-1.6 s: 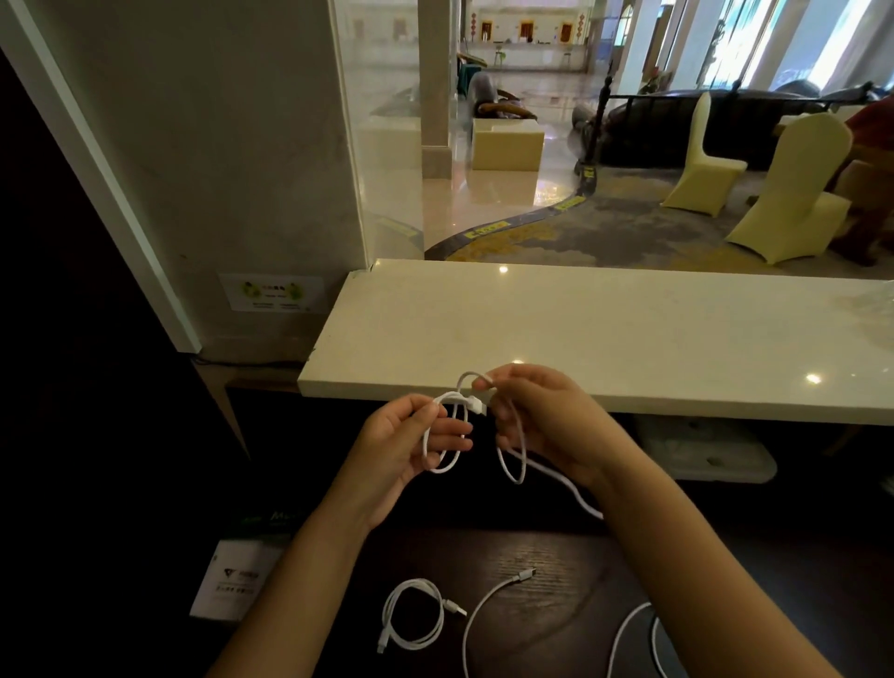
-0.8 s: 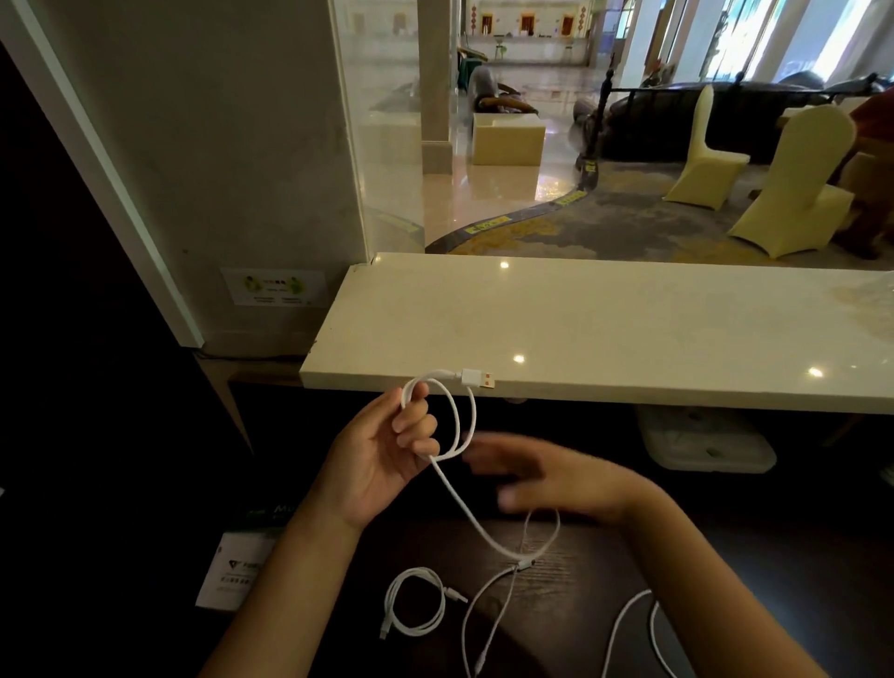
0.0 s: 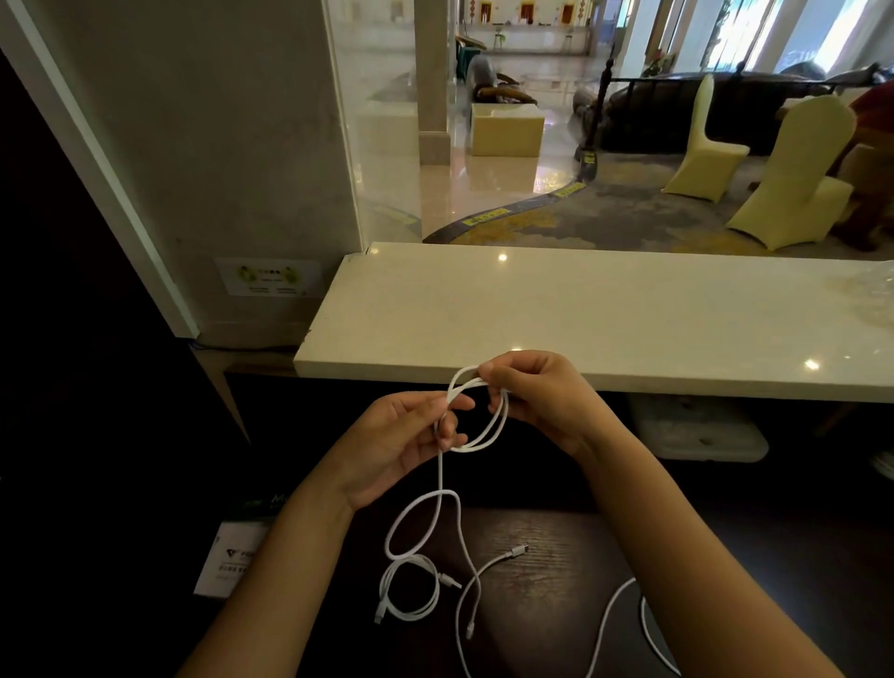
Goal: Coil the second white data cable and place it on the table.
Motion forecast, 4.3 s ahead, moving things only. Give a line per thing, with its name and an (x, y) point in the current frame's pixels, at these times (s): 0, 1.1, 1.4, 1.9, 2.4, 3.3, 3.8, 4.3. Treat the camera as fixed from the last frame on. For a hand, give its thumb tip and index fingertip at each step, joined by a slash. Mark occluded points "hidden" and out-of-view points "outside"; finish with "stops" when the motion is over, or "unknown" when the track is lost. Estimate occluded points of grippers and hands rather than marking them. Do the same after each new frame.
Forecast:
white USB data cable: (468, 422) (387, 386) (401, 382) (456, 432) (458, 429) (450, 430) (473, 448) (460, 431)
left hand: (446, 398)/(474, 403) (350, 365)/(366, 359) (362, 363)/(372, 362) (427, 413)/(448, 414) (423, 411)/(441, 410) (423, 412)/(445, 411) (450, 422)/(475, 432) (442, 405)/(449, 414)
right hand: (477, 370)/(471, 380) (566, 451)/(568, 459) (550, 466)/(567, 482) (539, 378)/(524, 389) (509, 376)/(494, 386) (476, 426)/(493, 419) (491, 408)/(462, 402) (485, 422)/(455, 418)

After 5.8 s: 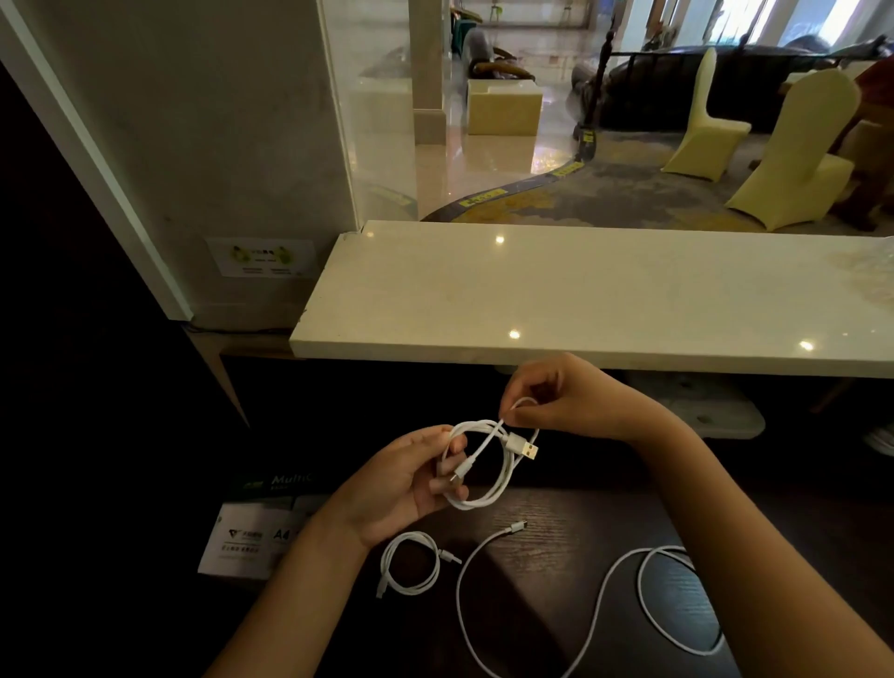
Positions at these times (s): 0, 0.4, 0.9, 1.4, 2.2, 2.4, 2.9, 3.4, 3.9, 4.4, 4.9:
white USB data cable: (482, 459) (481, 472) (486, 467) (492, 475) (524, 460) (500, 466) (504, 459) (501, 463) (466, 405) (448, 405) (461, 415)
left hand: (458, 432)/(463, 450) (465, 449)/(473, 463) (457, 435)/(465, 449) (458, 458)/(489, 473) (443, 463)/(442, 463) (493, 426)/(496, 440) (483, 433)/(503, 443) (472, 434)/(502, 454) (440, 403)/(451, 405) (424, 403)/(436, 402) (427, 399)/(444, 403)
right hand: (504, 414)/(500, 419) (484, 431)/(482, 428) (490, 425)/(473, 422) (500, 431)/(474, 431) (520, 417)/(496, 414) (489, 425)/(465, 421) (500, 409)/(490, 420) (483, 424)/(474, 426) (468, 460)/(443, 463) (485, 430)/(465, 424) (485, 408)/(479, 409)

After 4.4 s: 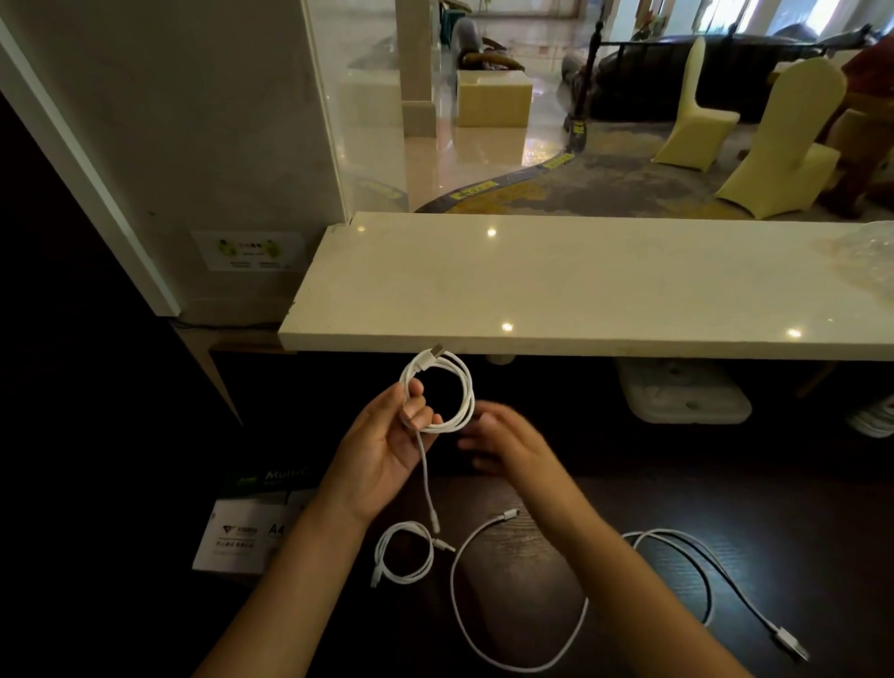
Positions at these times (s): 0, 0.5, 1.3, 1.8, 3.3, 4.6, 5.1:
white USB data cable: (437, 393) (451, 403) (425, 395) (446, 415) (462, 424) (421, 488) (402, 540)
left hand: (413, 391)/(426, 390) (417, 389)/(434, 392) (403, 395)/(414, 392) (410, 408)/(431, 408) (424, 414)/(451, 413) (397, 482)/(405, 475) (385, 537)/(383, 542)
right hand: (476, 418)/(455, 413) (475, 397)/(469, 397) (475, 441)/(453, 430) (457, 423)/(467, 432) (483, 422)/(482, 399) (444, 481)/(449, 472) (420, 534)/(426, 532)

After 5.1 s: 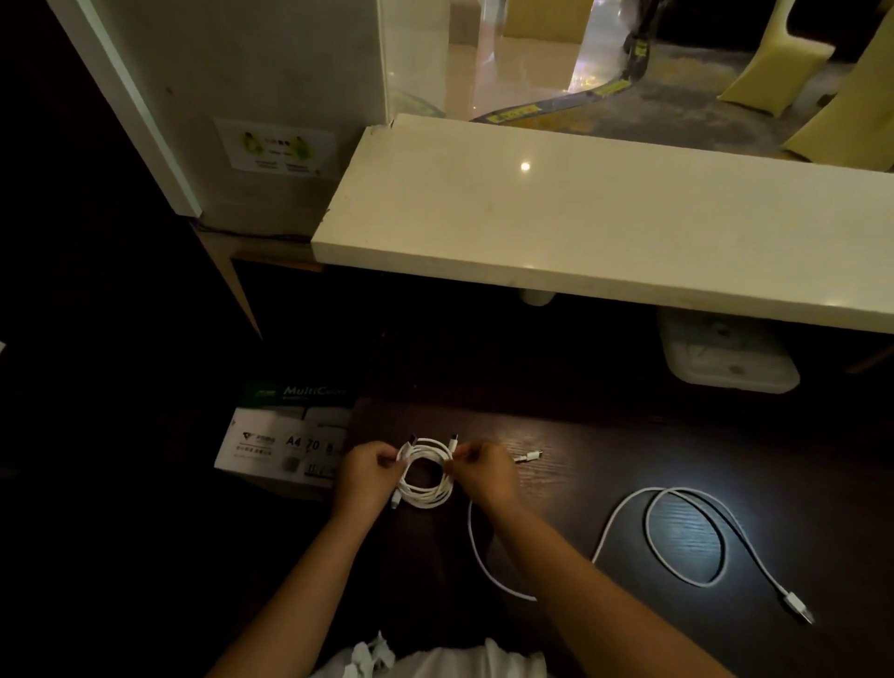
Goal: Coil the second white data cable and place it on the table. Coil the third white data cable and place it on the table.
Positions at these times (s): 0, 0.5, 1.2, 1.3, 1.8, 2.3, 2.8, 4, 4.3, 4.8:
white USB data cable: (425, 468) (425, 474) (435, 487) stops
white USB data cable: (603, 535) (603, 535) (603, 535) (603, 535) (682, 570) (739, 452) (829, 539) (857, 627) (798, 573) (799, 677)
left hand: (406, 463)/(404, 468) (404, 474)/(401, 470) (528, 515)/(527, 487) (568, 570)/(557, 539) (589, 551)/(579, 538) (554, 416)/(566, 424) (639, 446)/(642, 428) (595, 430)/(622, 465) (553, 386)/(591, 357) (573, 447)/(619, 456)
right hand: (443, 464)/(450, 464) (437, 472)/(442, 472) (549, 494)/(537, 487) (582, 523)/(564, 516) (603, 548)/(600, 550) (681, 473)/(682, 478) (644, 449)/(656, 468) (679, 468)/(674, 469) (648, 472)/(635, 473) (612, 474)/(597, 464)

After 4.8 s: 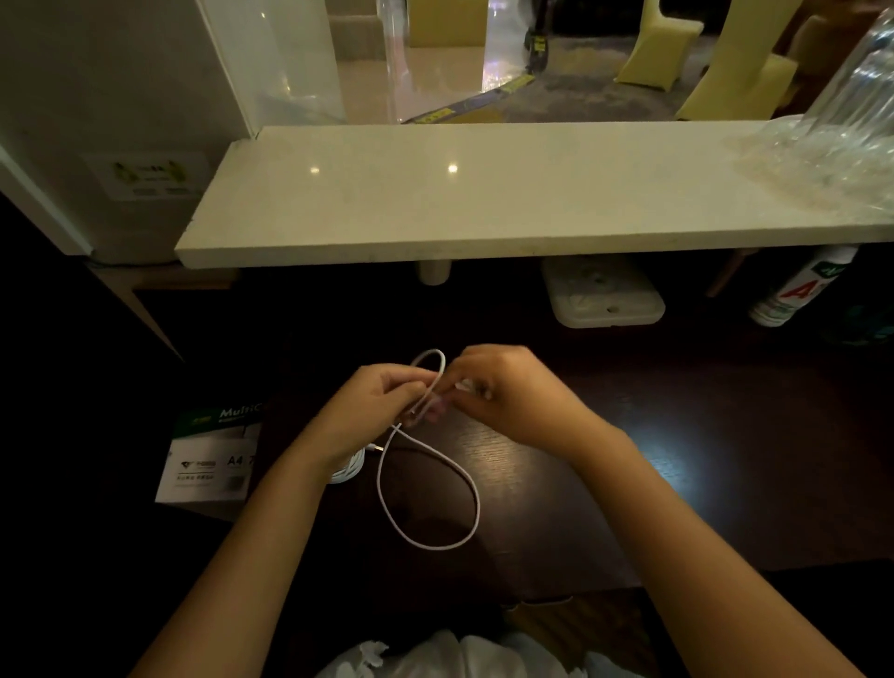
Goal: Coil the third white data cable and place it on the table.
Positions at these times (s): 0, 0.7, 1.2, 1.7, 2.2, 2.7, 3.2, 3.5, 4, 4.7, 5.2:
white USB data cable: (423, 443) (429, 444) (427, 455) (426, 448) (426, 420) (428, 417) (415, 399) (389, 403) (383, 406) (407, 412) (399, 410)
left hand: (423, 382)/(453, 379) (412, 379)/(431, 389) (426, 373)/(437, 375) (426, 361)/(441, 364) (406, 334)/(436, 333) (410, 336)/(439, 347) (406, 346)/(428, 349) (362, 329)/(379, 321) (316, 336)/(345, 334) (385, 398)/(407, 406) (370, 380)/(395, 366)
right hand: (446, 394)/(435, 389) (436, 377)/(428, 368) (450, 364)/(445, 380) (449, 371)/(441, 352) (463, 345)/(454, 337) (479, 324)/(470, 326) (481, 303)/(457, 294) (403, 413)/(380, 420) (484, 411)/(487, 426) (437, 355)/(423, 365) (411, 399)/(414, 413)

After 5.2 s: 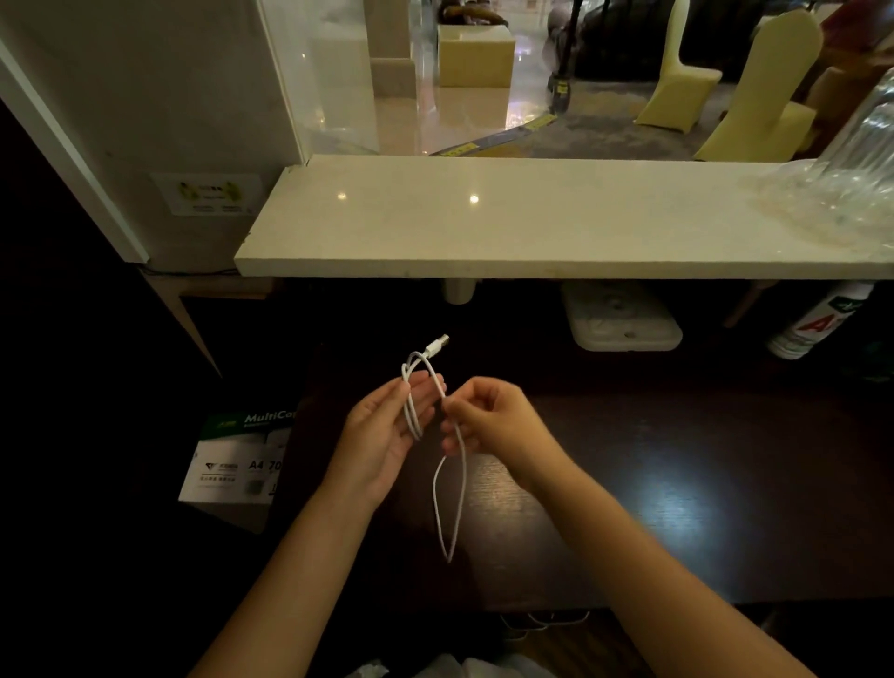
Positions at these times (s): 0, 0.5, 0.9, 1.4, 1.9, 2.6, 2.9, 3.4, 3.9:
white USB data cable: (430, 410) (432, 420) (443, 415) (436, 381) (418, 362) (449, 411) (460, 438) (448, 416) (425, 395)
left hand: (405, 381)/(428, 370) (413, 390)/(434, 389) (414, 384)/(440, 386) (403, 363)/(424, 363) (383, 346)/(401, 339) (426, 381)/(437, 384) (453, 423)/(467, 434) (436, 407)/(452, 414) (417, 381)/(434, 376)
right hand: (442, 400)/(445, 412) (468, 360)/(473, 336) (459, 356)/(444, 356) (457, 381)/(418, 390) (425, 431)/(415, 433) (514, 412)/(521, 421) (492, 384)/(509, 394) (477, 363)/(469, 368) (435, 400)/(419, 388)

